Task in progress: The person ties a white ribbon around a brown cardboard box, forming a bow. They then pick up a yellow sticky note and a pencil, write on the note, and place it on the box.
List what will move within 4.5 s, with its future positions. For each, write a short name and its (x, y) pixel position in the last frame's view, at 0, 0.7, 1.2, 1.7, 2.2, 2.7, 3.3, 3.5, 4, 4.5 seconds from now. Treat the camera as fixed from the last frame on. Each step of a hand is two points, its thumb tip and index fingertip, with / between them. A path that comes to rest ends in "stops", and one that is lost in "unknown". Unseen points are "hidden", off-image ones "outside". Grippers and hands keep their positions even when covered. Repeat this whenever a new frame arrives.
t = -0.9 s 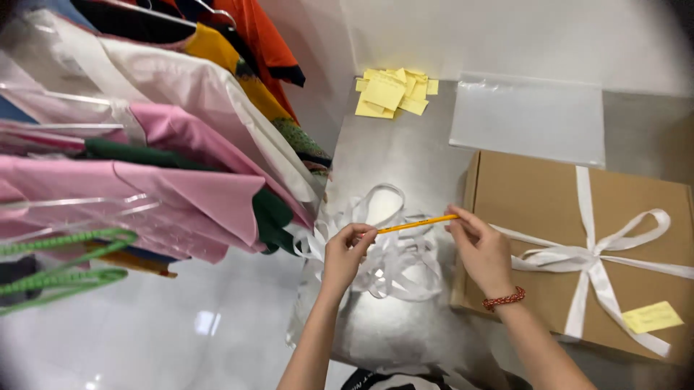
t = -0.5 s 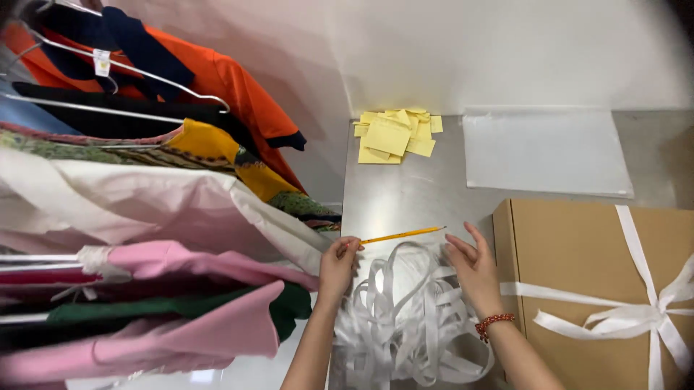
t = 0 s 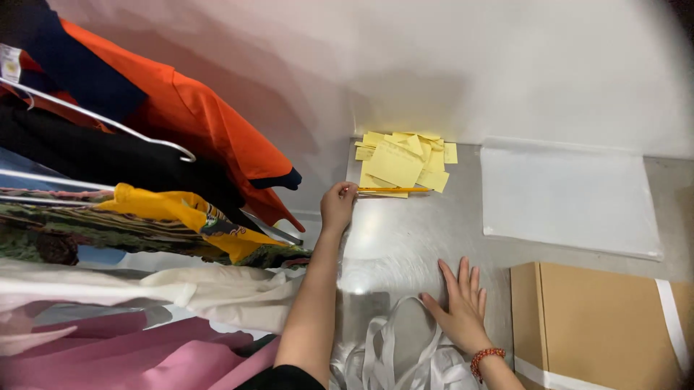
left hand: (354, 185)/(357, 188) (360, 192)/(346, 174) (386, 276)/(374, 253) outside outside outside outside/(674, 382) outside/(669, 372) (674, 370)/(654, 367) (675, 368)/(667, 382)
right hand: (424, 294)/(441, 261) (425, 291)/(439, 260) (473, 293)/(473, 268) outside outside outside outside outside outside outside

